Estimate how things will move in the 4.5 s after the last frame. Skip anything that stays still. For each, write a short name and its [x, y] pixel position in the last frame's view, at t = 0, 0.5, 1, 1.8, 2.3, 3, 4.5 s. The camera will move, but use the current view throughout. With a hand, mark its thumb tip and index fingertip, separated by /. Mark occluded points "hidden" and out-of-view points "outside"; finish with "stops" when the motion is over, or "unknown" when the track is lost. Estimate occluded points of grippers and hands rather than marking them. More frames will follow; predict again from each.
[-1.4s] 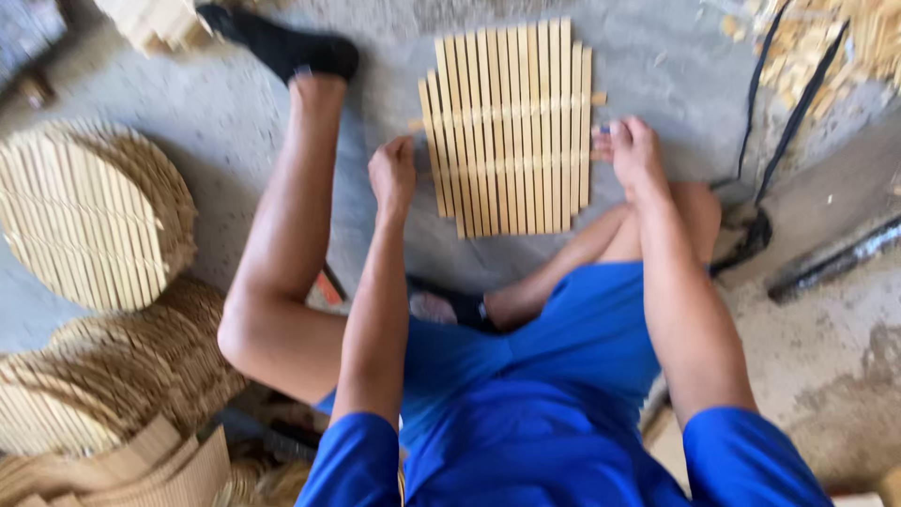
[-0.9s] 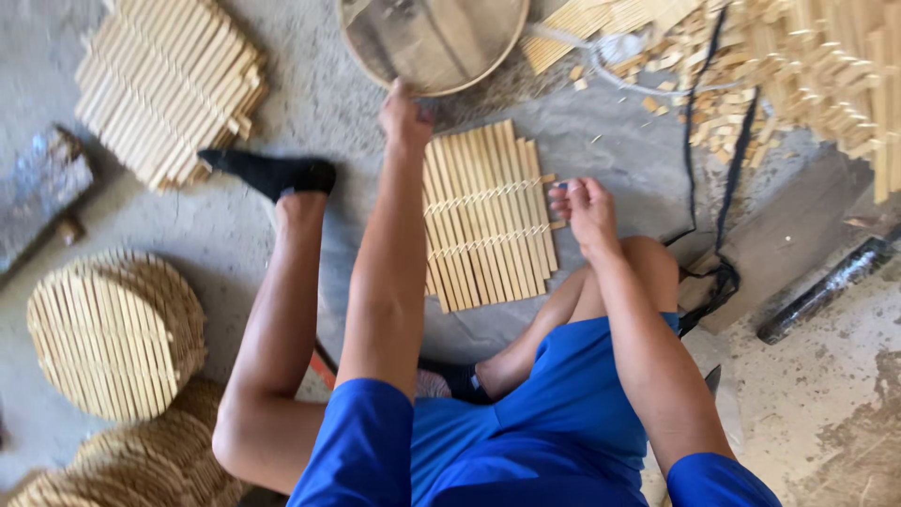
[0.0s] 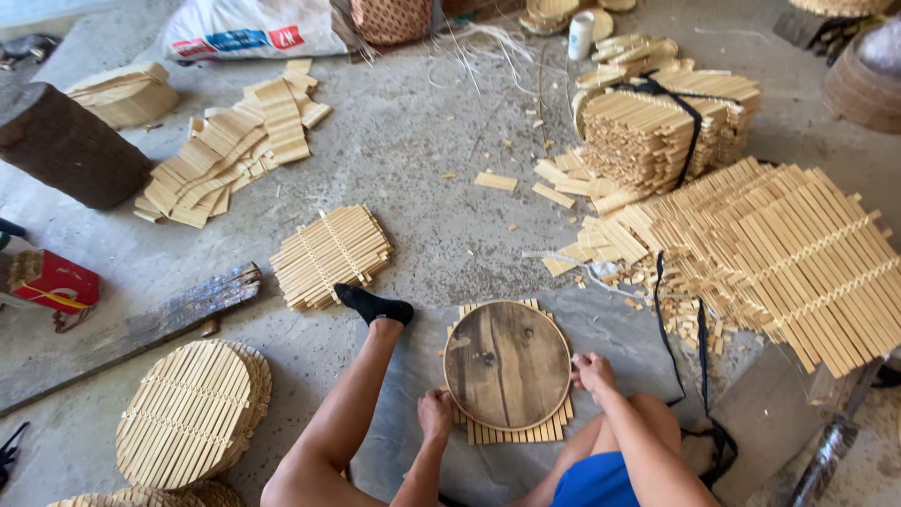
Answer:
right hand: [570, 348]/[569, 354] [566, 374]/[564, 381] [583, 379]/[579, 384] [589, 375]/[585, 380] [587, 377]/[579, 383] [587, 377]/[583, 382] [607, 385]/[604, 390]

